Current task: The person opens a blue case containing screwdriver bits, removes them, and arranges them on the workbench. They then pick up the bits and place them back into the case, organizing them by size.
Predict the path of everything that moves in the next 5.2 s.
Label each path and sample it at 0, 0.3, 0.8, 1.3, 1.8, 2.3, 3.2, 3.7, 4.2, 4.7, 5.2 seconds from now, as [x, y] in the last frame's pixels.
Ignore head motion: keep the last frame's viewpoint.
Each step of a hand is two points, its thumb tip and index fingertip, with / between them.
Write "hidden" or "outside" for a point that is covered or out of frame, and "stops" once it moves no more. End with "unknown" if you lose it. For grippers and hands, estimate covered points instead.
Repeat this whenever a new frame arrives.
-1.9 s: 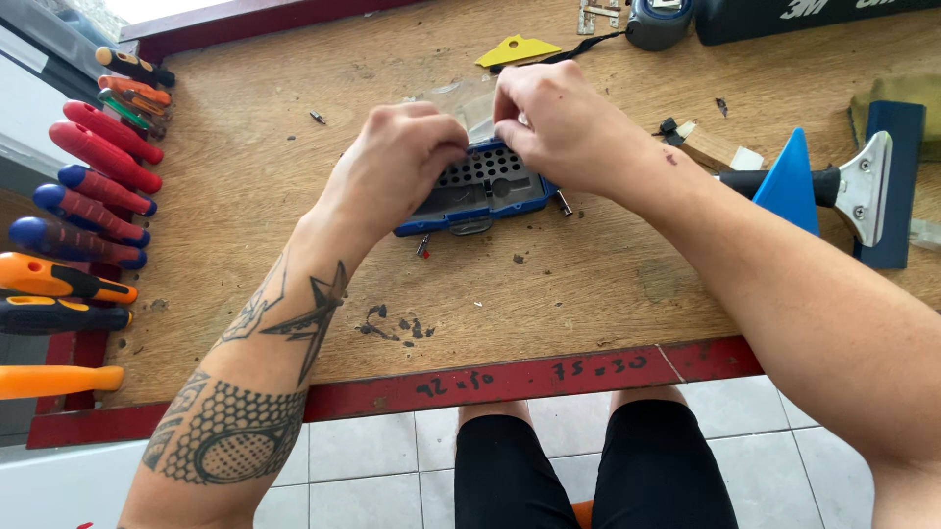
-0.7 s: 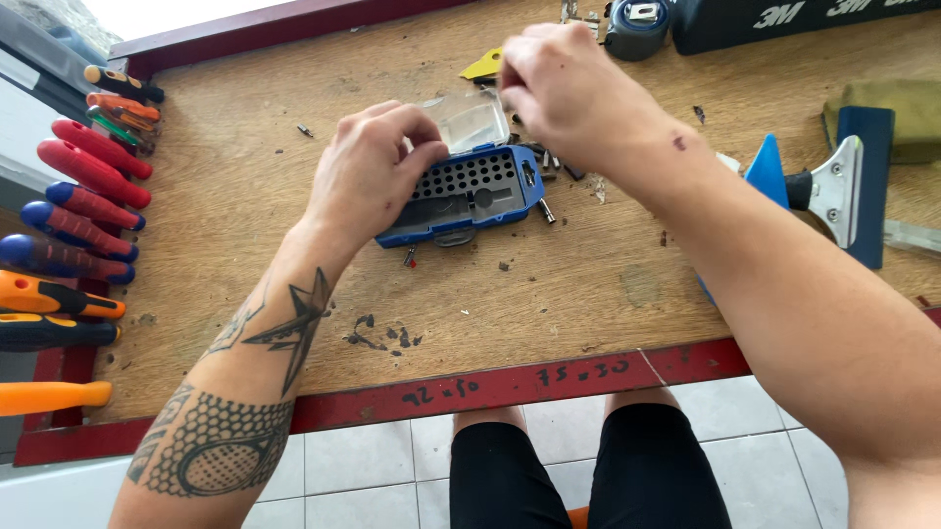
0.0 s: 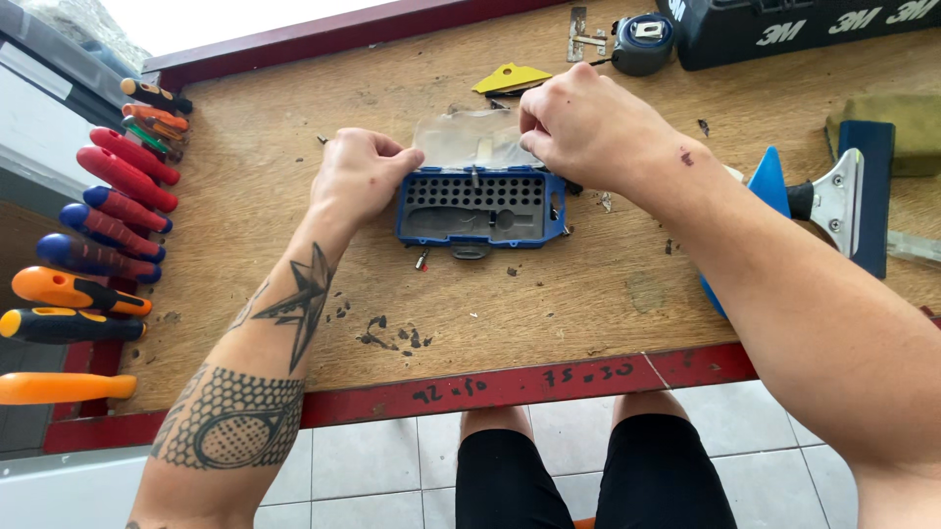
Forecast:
blue bit case with clear lid: [479, 188] [468, 168] [363, 91] [357, 76] [331, 65] [351, 73] [260, 274] [333, 270] [353, 274] [352, 275] [392, 282]
pile of loose screwdriver bits: hidden hidden [411, 200] [386, 188] [393, 184] [421, 169] [430, 170] stops
left hand: [420, 150]/[410, 166] [395, 120]/[399, 137] [247, 38]/[231, 104] [242, 62]/[225, 103] [201, 18]/[211, 81] [224, 33]/[230, 27] [173, 260]/[172, 215] [239, 261]/[237, 229] [244, 150]/[248, 176] [292, 231]/[265, 258] [326, 220]/[306, 238]
right hand: [529, 137]/[531, 140] [535, 128]/[524, 125] [489, 198]/[484, 184] [421, 302]/[387, 232] [320, 293]/[309, 225] [431, 204]/[436, 155] [490, 161]/[501, 152] [499, 146]/[513, 151] [496, 172]/[504, 169] [485, 210]/[485, 190] [497, 184]/[506, 179]

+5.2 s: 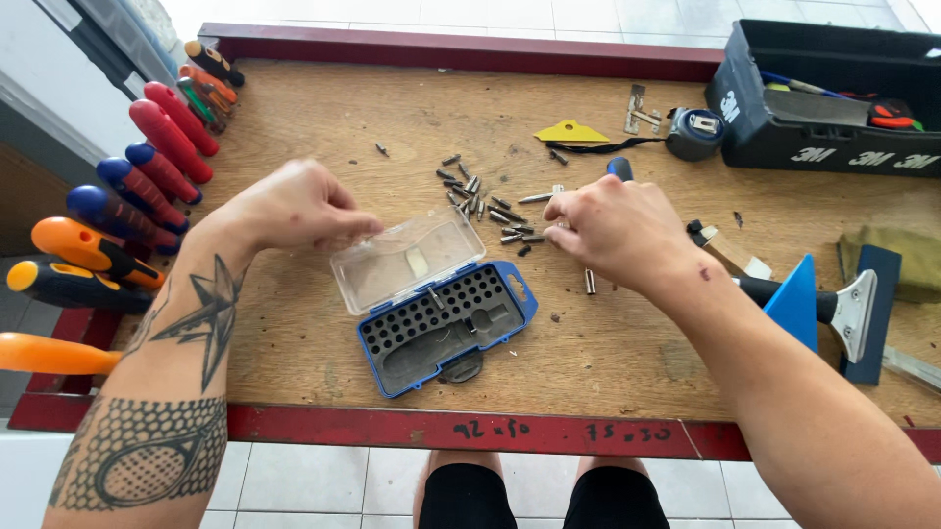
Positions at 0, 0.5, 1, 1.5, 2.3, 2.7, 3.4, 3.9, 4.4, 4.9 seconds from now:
long silver screwdriver bit: [435, 298] [435, 298] [435, 298] [435, 298] [435, 298] [435, 298] [423, 299] [441, 251] [447, 232] [482, 288]
left hand: [373, 229]/[347, 242] [385, 224]/[373, 220] [390, 185]/[371, 199] [356, 187]/[333, 199] [365, 168]/[335, 181] [374, 177]/[347, 188] [435, 292]/[449, 291] [449, 258]/[450, 258] [453, 233]/[454, 232] [449, 285]/[457, 249]
right hand: [552, 231]/[557, 228] [630, 169]/[622, 163] [586, 209]/[579, 200] [559, 226]/[557, 211] [460, 147]/[462, 135] [449, 154]/[464, 155] [539, 201]/[526, 190] [554, 202]/[553, 190] [463, 238]/[466, 222] [494, 296]/[499, 294]

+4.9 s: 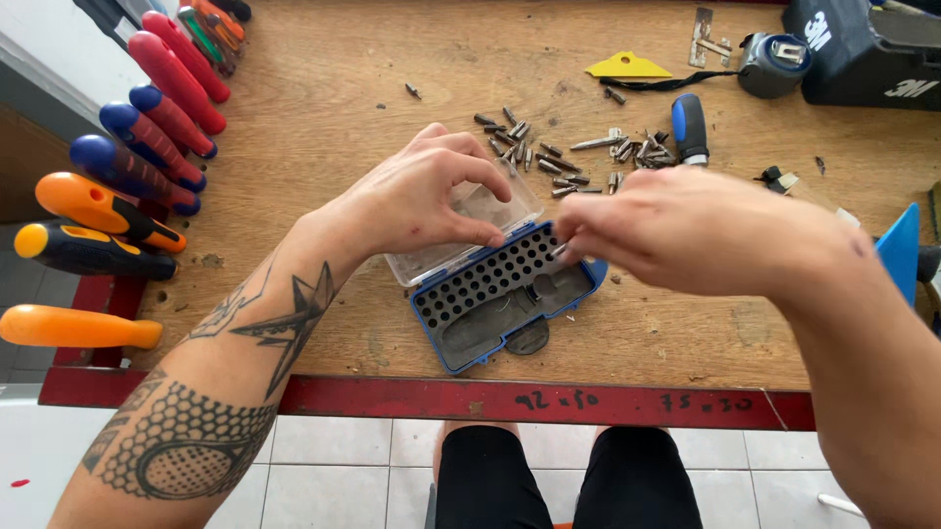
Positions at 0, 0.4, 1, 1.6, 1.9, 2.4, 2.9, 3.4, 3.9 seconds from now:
blue bit case with clear lid: [497, 276] [500, 274] [496, 274] [496, 274] [496, 274] [496, 274] [496, 274] [470, 275] [437, 273]
grey-green cloth: hidden hidden hidden hidden hidden [599, 347] outside [619, 217] [563, 176]
long silver screwdriver bit: [560, 250] [550, 222] [734, 48] hidden hidden hidden hidden hidden hidden
left hand: [502, 246]/[508, 205] [499, 236]/[498, 204] [436, 150]/[387, 167] [362, 129]/[336, 146] [370, 106]/[380, 125] [607, 392]/[578, 336] outside [469, 351]/[415, 258] [443, 344]/[410, 256]
right hand: [561, 258]/[563, 255] [561, 229]/[575, 227] [716, 67]/[709, 65] [738, 131]/[723, 114] [769, 159]/[758, 157] outside outside/[638, 513] [525, 263]/[534, 245] [494, 253]/[496, 248]

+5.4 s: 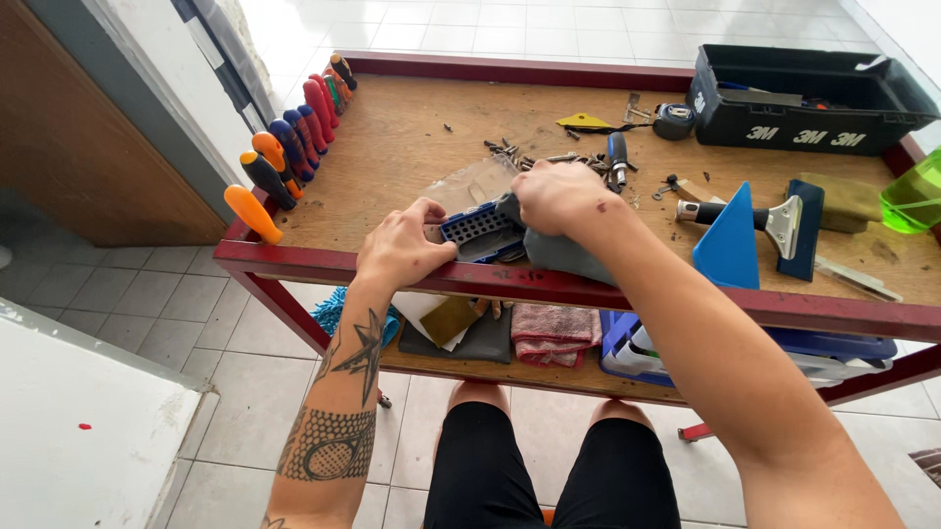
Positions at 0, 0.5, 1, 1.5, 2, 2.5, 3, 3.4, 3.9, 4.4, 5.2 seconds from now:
grey-green cloth: [559, 242] [650, 275] [570, 489] [539, 347] [566, 337] [566, 337] [566, 337] hidden hidden hidden hidden
left hand: [455, 248]/[441, 220] [440, 233]/[438, 218] [556, 478]/[559, 452] [525, 351]/[516, 336] [460, 357]/[463, 349] [400, 192]/[366, 145] [521, 70]/[495, 88] [480, 90]/[461, 115] [461, 119]/[471, 137] [463, 79]/[474, 82] [358, 42]/[395, 56]
right hand: [528, 201]/[533, 207] [674, 232]/[665, 219] [580, 450]/[569, 427] [632, 438]/[617, 421] [694, 399]/[678, 385] [715, 276]/[722, 208] [602, 99]/[605, 60] [594, 134]/[593, 114] [573, 162]/[569, 160] [590, 133]/[586, 141] [683, 52]/[665, 62]

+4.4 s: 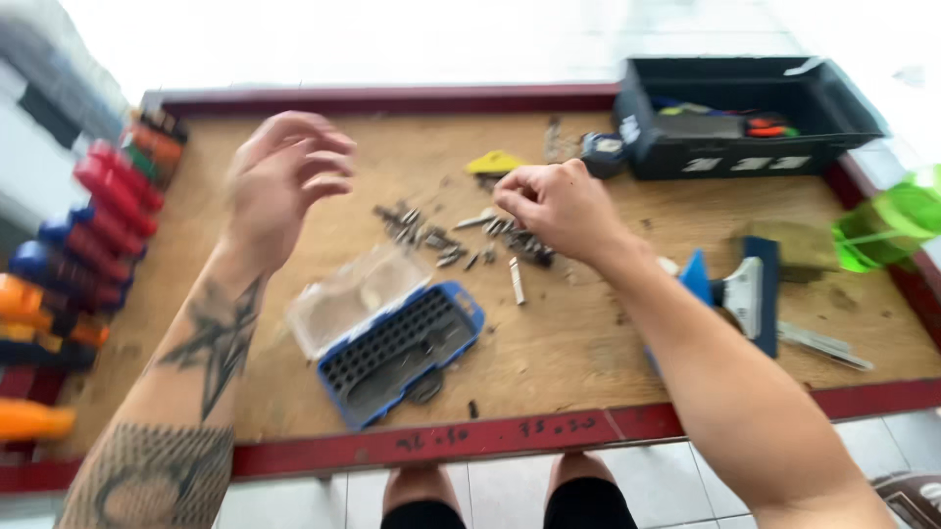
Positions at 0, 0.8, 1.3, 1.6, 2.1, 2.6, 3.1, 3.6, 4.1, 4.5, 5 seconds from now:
short silver screwdriver bit: [492, 253] [492, 253] [492, 253] [492, 253] [489, 260] [488, 264] [462, 257] [455, 230] [446, 252] [465, 269] [457, 253]
left hand: [313, 144]/[331, 146] [122, 112]/[207, 112] [159, 118]/[238, 108] [338, 145]/[340, 163] [384, 187]/[378, 203] [421, 223]/[420, 226] [460, 244]/[458, 233] [424, 225]/[428, 194] [461, 253]/[466, 247] [369, 222]/[379, 235] [390, 246]/[367, 266]
right hand: [501, 194]/[499, 201] [605, 87]/[584, 94] [621, 100]/[612, 90] [484, 246]/[491, 245] [499, 257]/[496, 260] [499, 262]/[498, 263] [463, 240]/[459, 241] [461, 229]/[454, 220] [443, 237]/[436, 244] [450, 272]/[449, 273] [462, 251]/[462, 253]

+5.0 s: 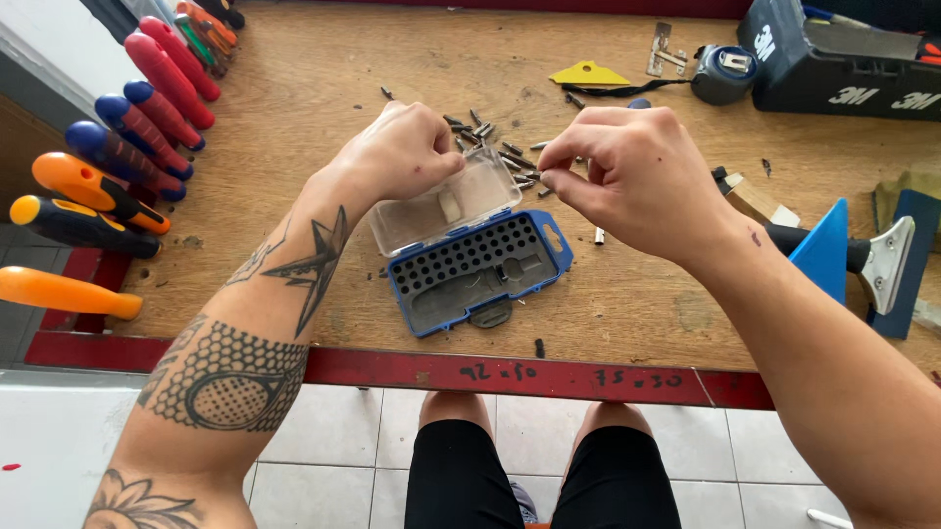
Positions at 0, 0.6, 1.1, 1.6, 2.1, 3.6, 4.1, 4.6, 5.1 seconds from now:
short silver screwdriver bit: [535, 175] [415, 270] [412, 268] [413, 275] stops
dark screwdriver bit: hidden hidden hidden hidden hidden hidden [451, 125] [464, 102] [510, 120]
left hand: [455, 162]/[428, 182] [473, 153]/[451, 161] [469, 162]/[459, 159] [469, 164]/[449, 163] [450, 142]/[452, 145] [439, 132]/[453, 132] [442, 127]/[449, 133] [460, 113]/[464, 110] [508, 125]/[514, 110]
right hand: [547, 169]/[545, 172] [418, 263]/[419, 264] [410, 262]/[407, 261] [424, 267]/[411, 270] [518, 135]/[505, 121] [481, 116]/[478, 121] [496, 126]/[495, 128] [582, 136]/[589, 135] [564, 125]/[563, 129]

